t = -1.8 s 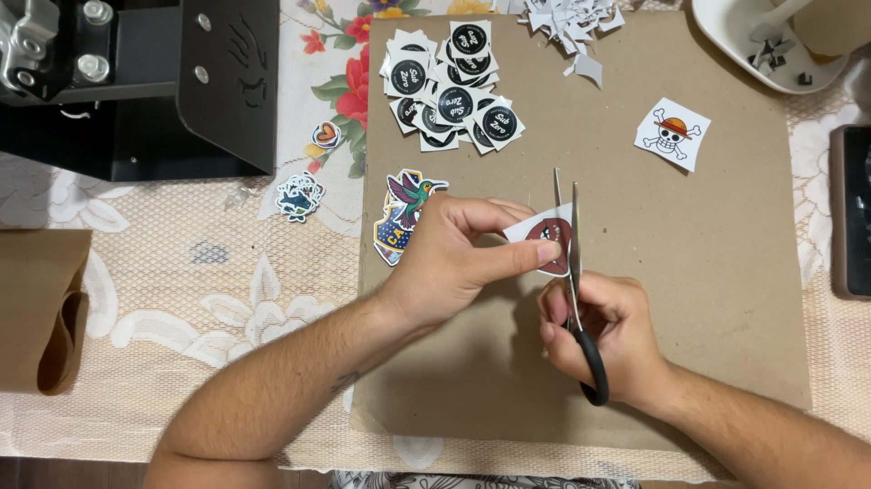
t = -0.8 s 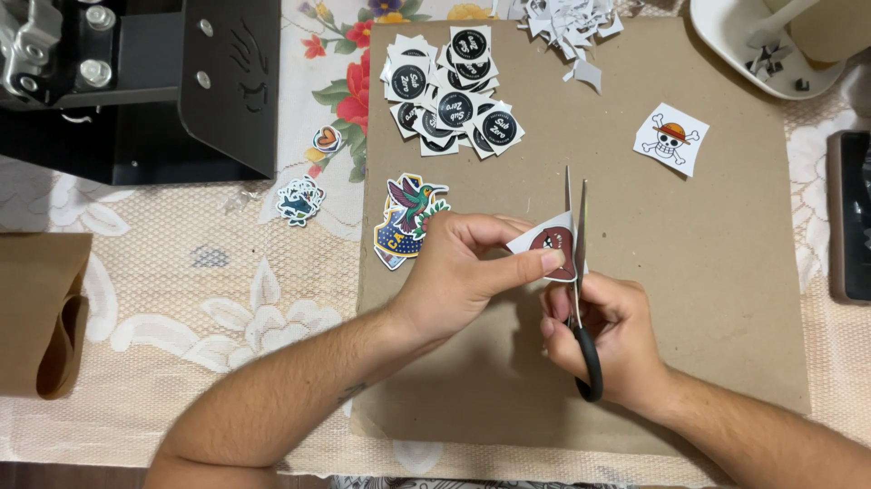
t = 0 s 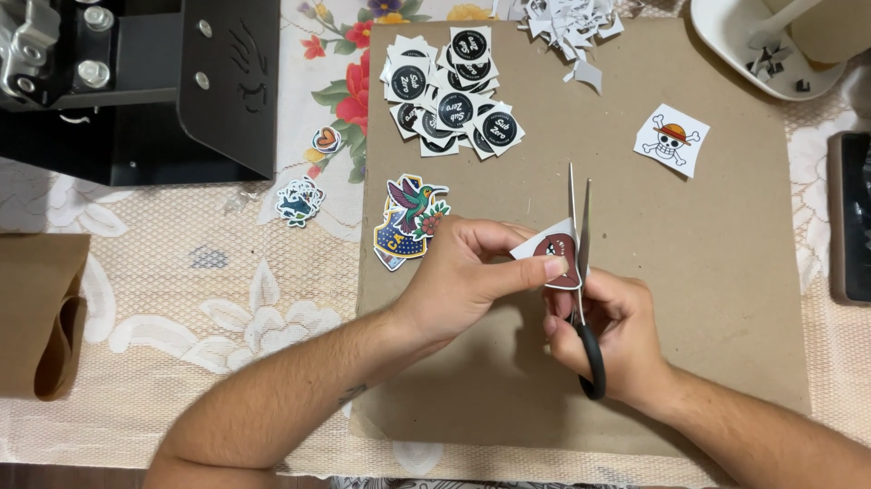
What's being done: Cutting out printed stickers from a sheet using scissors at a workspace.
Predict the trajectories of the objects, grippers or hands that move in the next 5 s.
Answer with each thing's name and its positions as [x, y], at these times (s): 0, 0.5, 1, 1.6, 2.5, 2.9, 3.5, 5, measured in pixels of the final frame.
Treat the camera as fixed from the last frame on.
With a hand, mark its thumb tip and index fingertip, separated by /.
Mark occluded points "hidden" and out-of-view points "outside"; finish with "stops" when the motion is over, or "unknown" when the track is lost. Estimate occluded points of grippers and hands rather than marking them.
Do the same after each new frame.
red lips sticker: [557, 259] [557, 260] [559, 265] [557, 264] [556, 252] [554, 248] [550, 245] [536, 247]
left hand: [567, 267]/[560, 298] [567, 266]/[560, 292] [561, 272]/[561, 274] [559, 272]/[556, 268] [553, 257]/[550, 254] [552, 252]/[546, 252] [548, 243]/[544, 240] [556, 248]/[553, 288]

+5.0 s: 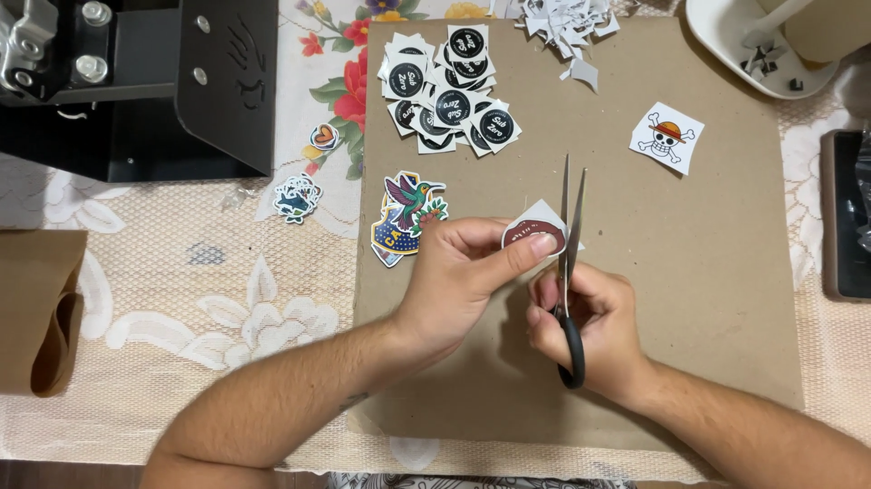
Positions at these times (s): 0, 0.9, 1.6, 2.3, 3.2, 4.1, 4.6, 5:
left hand: [553, 242]/[550, 281] [558, 247]/[546, 295] [549, 238]/[554, 238] [547, 239]/[553, 239] [564, 251]/[556, 288] [548, 237]/[551, 234] [546, 236]/[547, 231] [551, 245]/[549, 238]

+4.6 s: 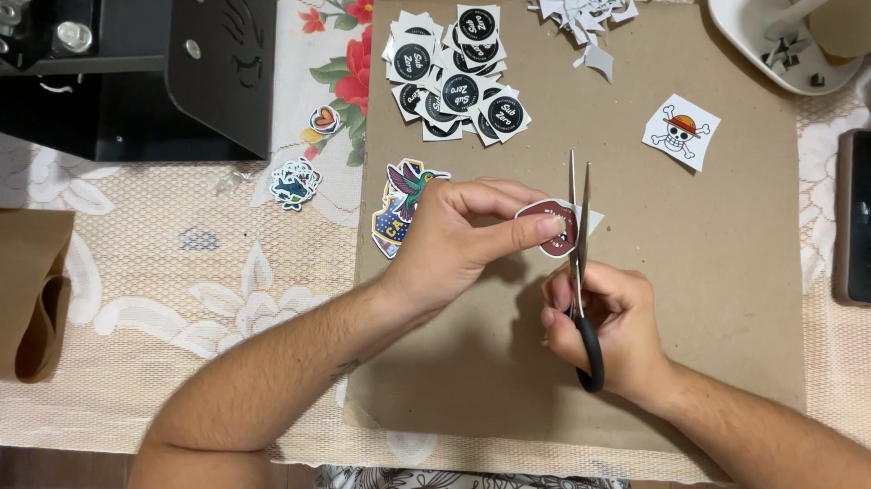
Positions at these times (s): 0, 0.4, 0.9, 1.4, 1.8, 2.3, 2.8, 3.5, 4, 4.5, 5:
red lips sticker: [550, 227] [553, 233] [555, 232] [553, 227] [550, 226] [548, 224] [549, 222] [553, 247] [551, 245] [557, 242] [555, 251]
left hand: [557, 230]/[558, 224] [561, 239]/[560, 232] [561, 239]/[560, 230] [559, 232]/[559, 223] [556, 227]/[556, 220] [553, 222]/[552, 218] [553, 222]/[556, 216] [568, 242]/[562, 272] [567, 238]/[562, 260] [567, 241]/[566, 250] [567, 250]/[559, 255]

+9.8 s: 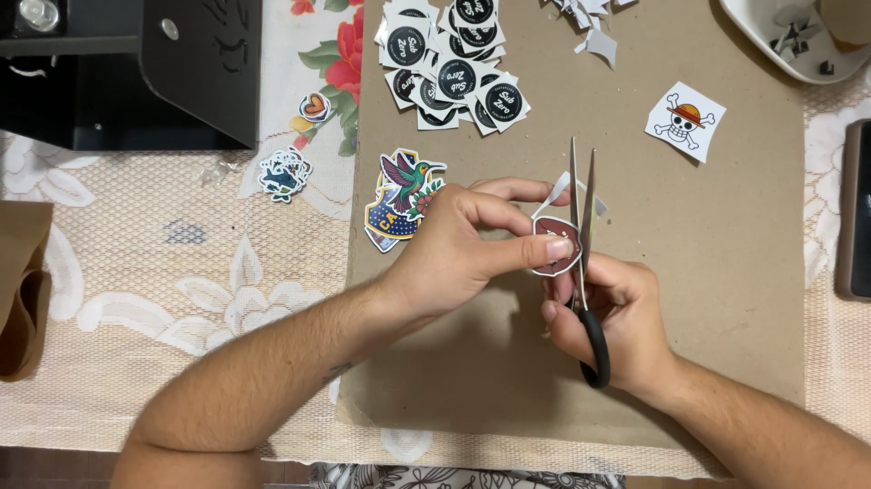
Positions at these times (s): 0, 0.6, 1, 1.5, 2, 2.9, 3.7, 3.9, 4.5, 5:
black-handled scissors: [581, 277] [582, 274] [580, 275] [576, 274] [572, 276] [631, 229] [628, 217] [628, 214] [633, 213] [651, 216]
red lips sticker: [555, 246] [552, 239] [549, 232] [545, 225] [540, 222] [540, 225] [411, 203] [389, 200] stops
white paper border offcut: hidden hidden hidden hidden hidden [555, 218] [545, 207] [554, 204] outside hidden
left hand: [565, 247]/[558, 258] [562, 243]/[558, 240] [560, 234]/[556, 224] [554, 224]/[551, 212] [550, 218]/[547, 212] [552, 219]/[548, 215] [442, 196]/[423, 168] [523, 224]/[527, 213] outside [667, 134]/[696, 81]
right hand: [547, 305]/[572, 310] [544, 301]/[575, 311] [544, 302]/[570, 311] [542, 302]/[565, 309] [539, 305]/[560, 313] [558, 257]/[598, 262] [564, 238]/[595, 246] [557, 232]/[590, 234] [571, 229]/[598, 233] [587, 245]/[606, 240]

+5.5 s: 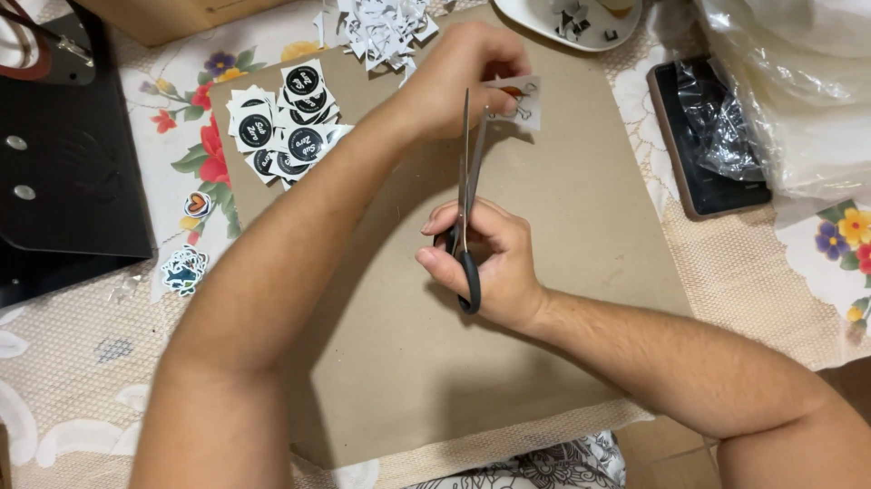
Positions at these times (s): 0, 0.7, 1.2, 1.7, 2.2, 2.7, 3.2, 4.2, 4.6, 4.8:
black-handled scissors: [464, 220] [493, 196] [504, 188] [506, 189] [501, 192] [497, 196] [486, 206] [454, 265] stops
straw-hat skull sticker: [509, 102] [420, 200] [419, 206] [426, 216] [408, 208] [402, 210] [410, 205] [391, 220] [394, 218] [402, 218]
left hand: [508, 111]/[519, 90] [411, 204]/[409, 188] [417, 227]/[417, 223] [423, 227]/[423, 223] [415, 216]/[415, 212] [411, 213]/[408, 205] [417, 221]/[412, 224] [393, 238]/[381, 258] [395, 238]/[389, 256] [401, 238]/[391, 254]
right hand: [419, 251]/[434, 237] [440, 221]/[468, 208] [451, 209]/[482, 197] [452, 207]/[485, 196] [446, 215]/[478, 204] [438, 226]/[472, 215] [434, 240]/[467, 229] [416, 303]/[443, 299] stops

